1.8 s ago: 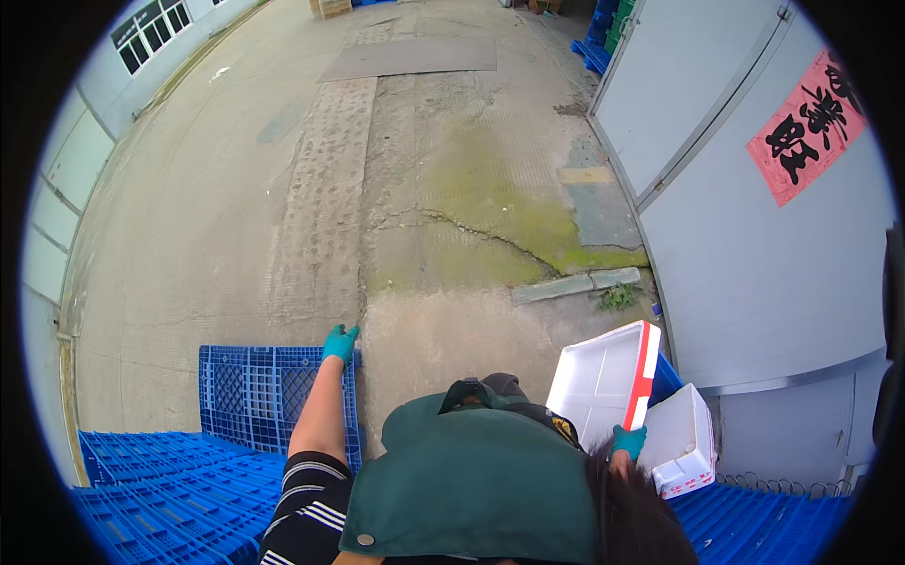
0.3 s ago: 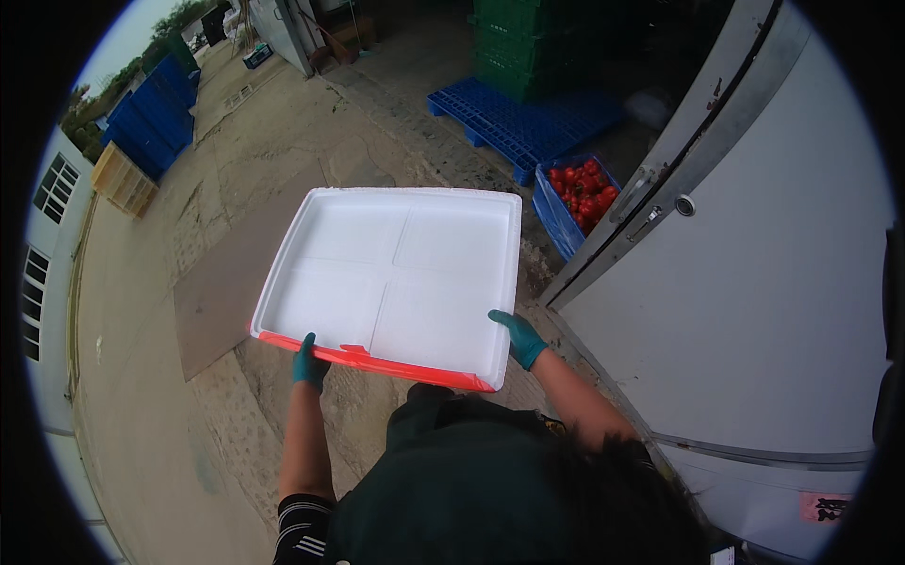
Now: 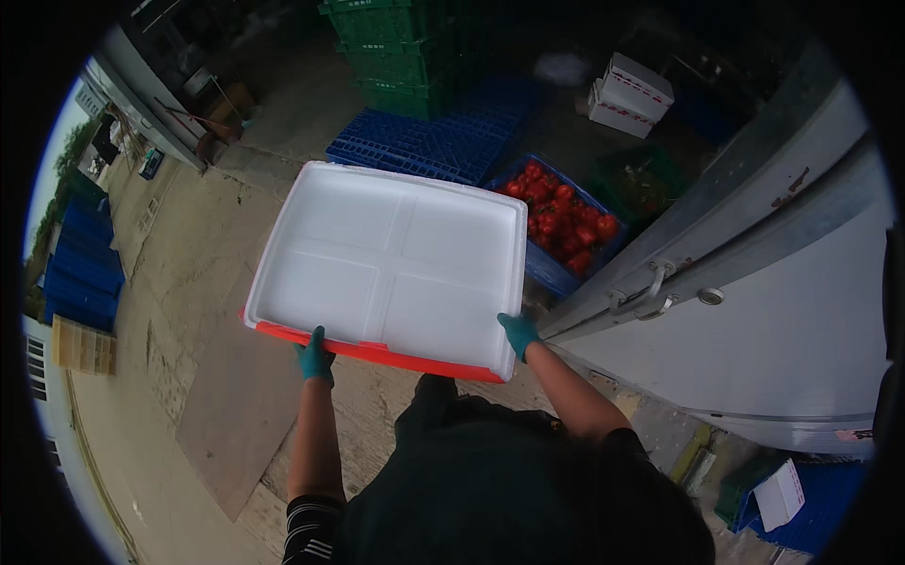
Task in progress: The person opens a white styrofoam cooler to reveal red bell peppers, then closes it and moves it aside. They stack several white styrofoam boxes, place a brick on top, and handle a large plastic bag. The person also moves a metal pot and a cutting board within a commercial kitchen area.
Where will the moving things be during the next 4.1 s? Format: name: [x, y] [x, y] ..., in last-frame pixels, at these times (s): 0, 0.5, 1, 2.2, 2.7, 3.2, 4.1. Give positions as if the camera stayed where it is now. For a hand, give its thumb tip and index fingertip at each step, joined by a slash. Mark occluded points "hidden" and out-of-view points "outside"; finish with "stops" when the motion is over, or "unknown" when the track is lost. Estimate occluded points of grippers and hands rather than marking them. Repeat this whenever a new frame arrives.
white foam lid with red tape: [390, 266] [511, 191] [545, 221] [573, 248] [552, 254] [546, 245] [547, 238]
left hand: [319, 325]/[305, 323] [446, 197]/[424, 201] [511, 207]/[517, 173] [545, 225]/[556, 198] [523, 226]/[530, 200] [516, 220]/[525, 195] [507, 230]/[523, 205]
right hand: [498, 315]/[507, 309] [580, 285]/[595, 269] [592, 299]/[613, 289] [638, 323]/[657, 330] [608, 331]/[625, 335] [604, 311]/[619, 322] [550, 257]/[573, 245]

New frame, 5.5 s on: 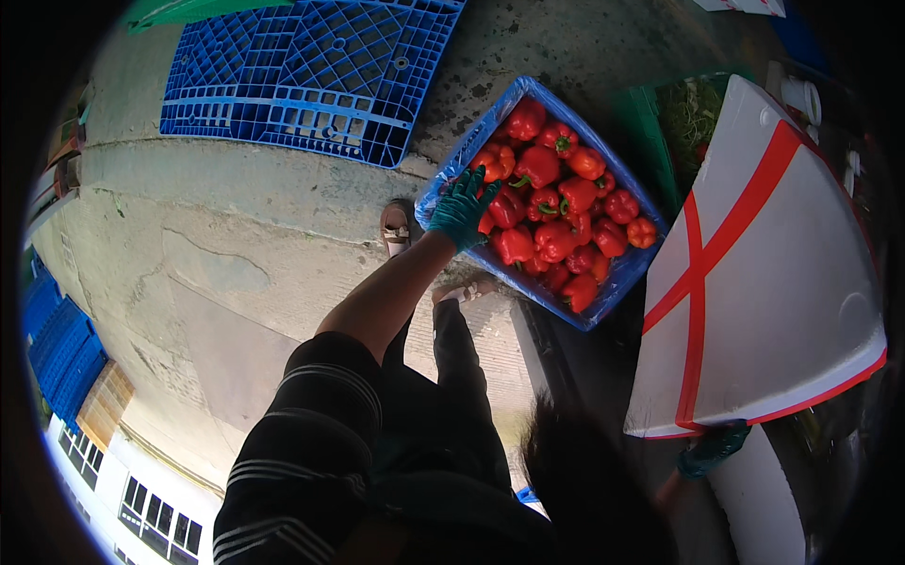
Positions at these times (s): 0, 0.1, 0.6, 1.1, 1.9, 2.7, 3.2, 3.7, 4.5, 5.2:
white foam lid with red tape: [756, 275] [754, 285] [764, 300] [709, 221] [634, 198] [572, 217] [531, 218] [530, 218] [531, 215] [542, 213]
left hand: [485, 235]/[498, 182] [493, 237]/[515, 181] [485, 227]/[496, 174] [506, 242]/[525, 180] [519, 212]/[531, 180] [470, 169]/[461, 120] [402, 165]/[400, 123] [473, 229]/[505, 165] [478, 227]/[509, 163] [421, 237]/[425, 202]
right hand: [702, 423]/[737, 422] [706, 430]/[750, 421] [728, 448]/[759, 448] [648, 331]/[666, 325] [576, 317]/[595, 301] [491, 301]/[495, 282] [568, 251]/[615, 232] [560, 251]/[606, 230] [562, 251]/[607, 230] [537, 253]/[571, 227]

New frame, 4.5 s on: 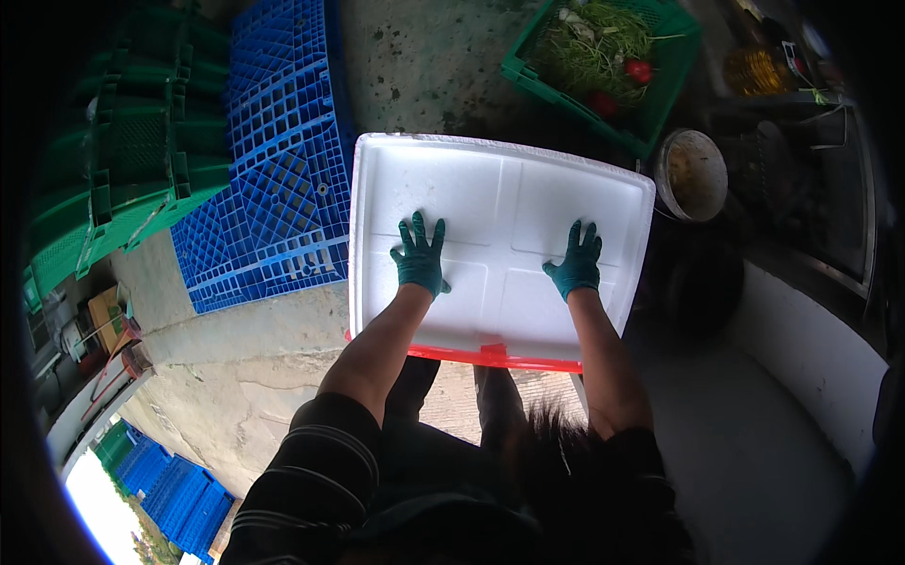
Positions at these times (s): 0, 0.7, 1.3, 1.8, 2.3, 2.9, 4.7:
white foam lid with red tape: [498, 251] [500, 246] [503, 239] [506, 242] [513, 248] [648, 337] [613, 201]
left hand: [449, 290]/[440, 221] [393, 327]/[379, 298] [314, 486]/[301, 483] [229, 471]/[230, 478] [245, 473]/[244, 484] [222, 431]/[223, 443] outside
right hand: [546, 268]/[577, 221] [520, 284]/[544, 239] [542, 387]/[561, 363] [381, 318]/[423, 301] [413, 300]/[435, 298] [587, 419]/[607, 396] [579, 153]/[575, 153]

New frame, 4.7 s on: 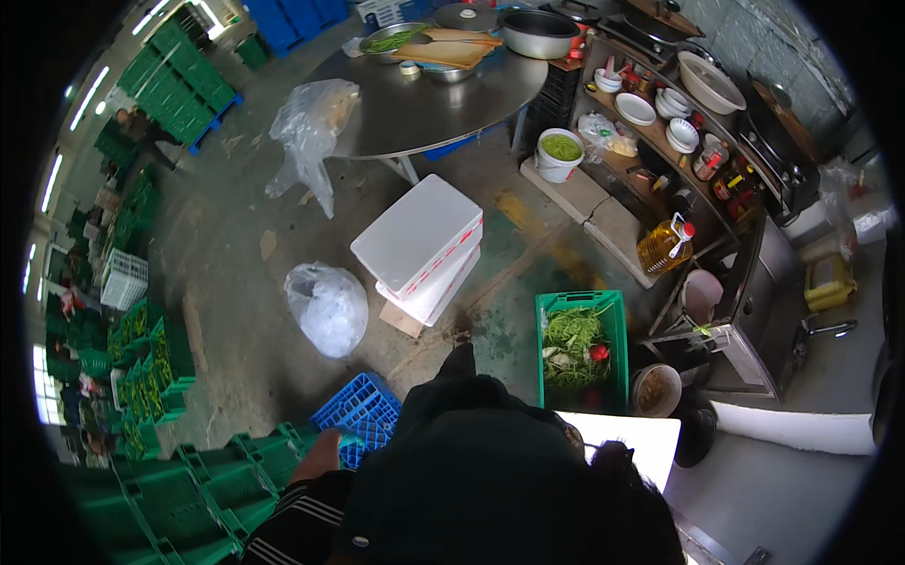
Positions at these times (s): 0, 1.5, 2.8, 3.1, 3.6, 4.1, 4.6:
dark metal pot: [537, 31] [534, 41] [830, 250] [823, 289] [820, 291] [816, 301] [803, 315]
left hand: [352, 430]/[343, 430] [506, 63]/[511, 68] [782, 221]/[777, 224] [775, 263]/[771, 265] [771, 259]/[765, 262] [767, 253]/[763, 256] [764, 263]/[763, 266]
right hand: [596, 449]/[594, 451] [604, 278]/[598, 277] [807, 379]/[803, 380] [832, 371]/[832, 371] [795, 328]/[795, 326] [790, 373]/[793, 380] [708, 351]/[699, 358]

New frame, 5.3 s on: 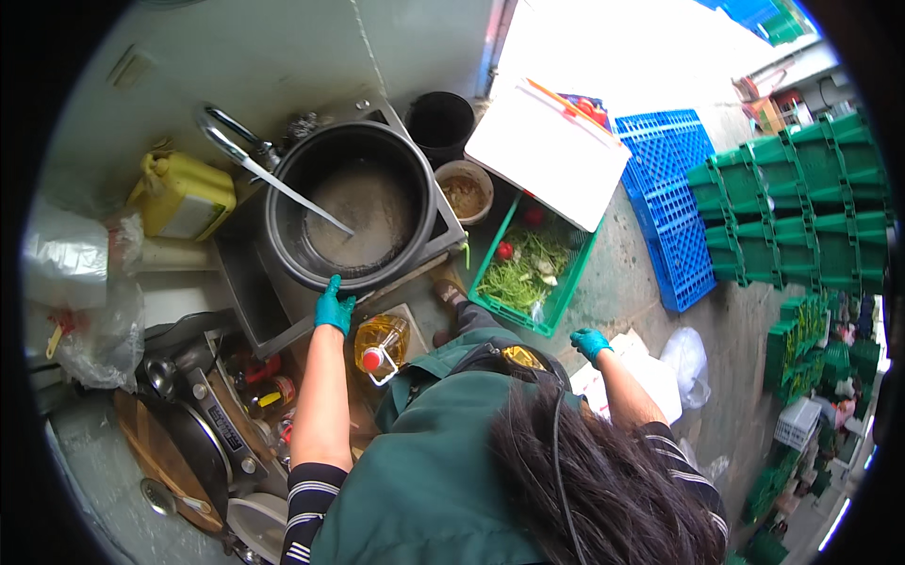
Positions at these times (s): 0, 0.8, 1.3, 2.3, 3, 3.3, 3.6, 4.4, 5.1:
white foam lid with red tape: [549, 153] [549, 153] [549, 153] [549, 153] [549, 153] [549, 153] [549, 153] [542, 161] [557, 266]
white foam box with red print: [639, 384] [639, 384] [636, 414] [664, 390] [664, 377] [701, 347] [707, 249] [624, 133] [584, 125]
left hand: [336, 274]/[337, 277] [347, 325]/[352, 338] [564, 355]/[554, 348] [639, 389]/[626, 373] [648, 370]/[623, 358] [686, 335]/[666, 323] [693, 234]/[678, 230] [589, 130]/[570, 138] [615, 225]/[603, 232]
right hand: [569, 336]/[569, 339] [572, 425]/[569, 429] [604, 433]/[608, 441] [654, 424]/[645, 431] [654, 412]/[643, 418] [705, 375]/[700, 376] [734, 265]/[732, 264] [650, 108]/[646, 112] [589, 86]/[585, 85]

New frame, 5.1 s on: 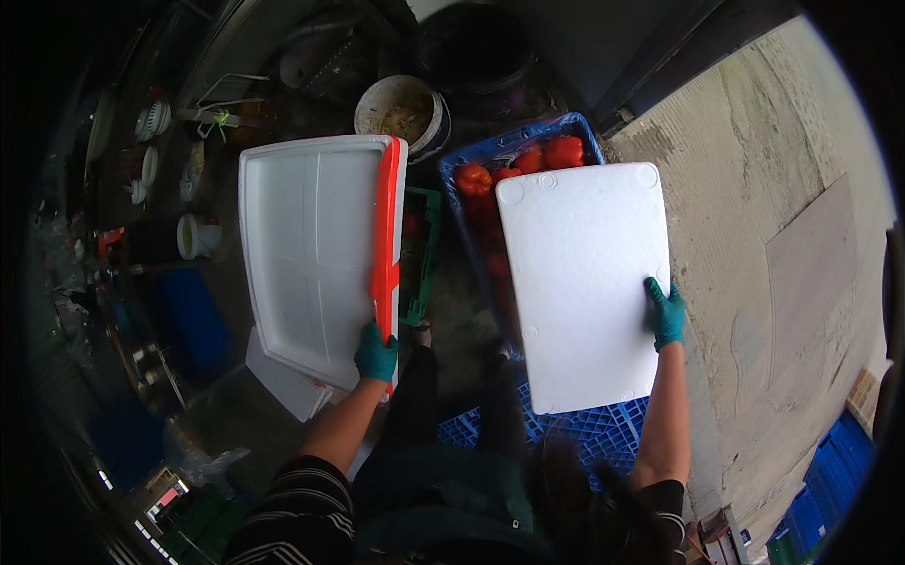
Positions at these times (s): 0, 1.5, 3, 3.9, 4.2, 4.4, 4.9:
white foam lid with red tape: [322, 261] [346, 292] stops
white foam box with red print: [587, 287] [584, 225] [549, 241] [541, 238] [540, 237] [537, 235] [544, 238]
left hand: [392, 339]/[375, 321] [552, 242]/[498, 221] [491, 283]/[491, 197] [501, 288]/[492, 206] [502, 287]/[494, 207] [502, 287]/[497, 206] [502, 285]/[500, 203]
right hand: [648, 282]/[653, 277] [648, 213]/[670, 213] [566, 257]/[595, 231] [535, 314]/[566, 278] [540, 314]/[570, 278] unknown

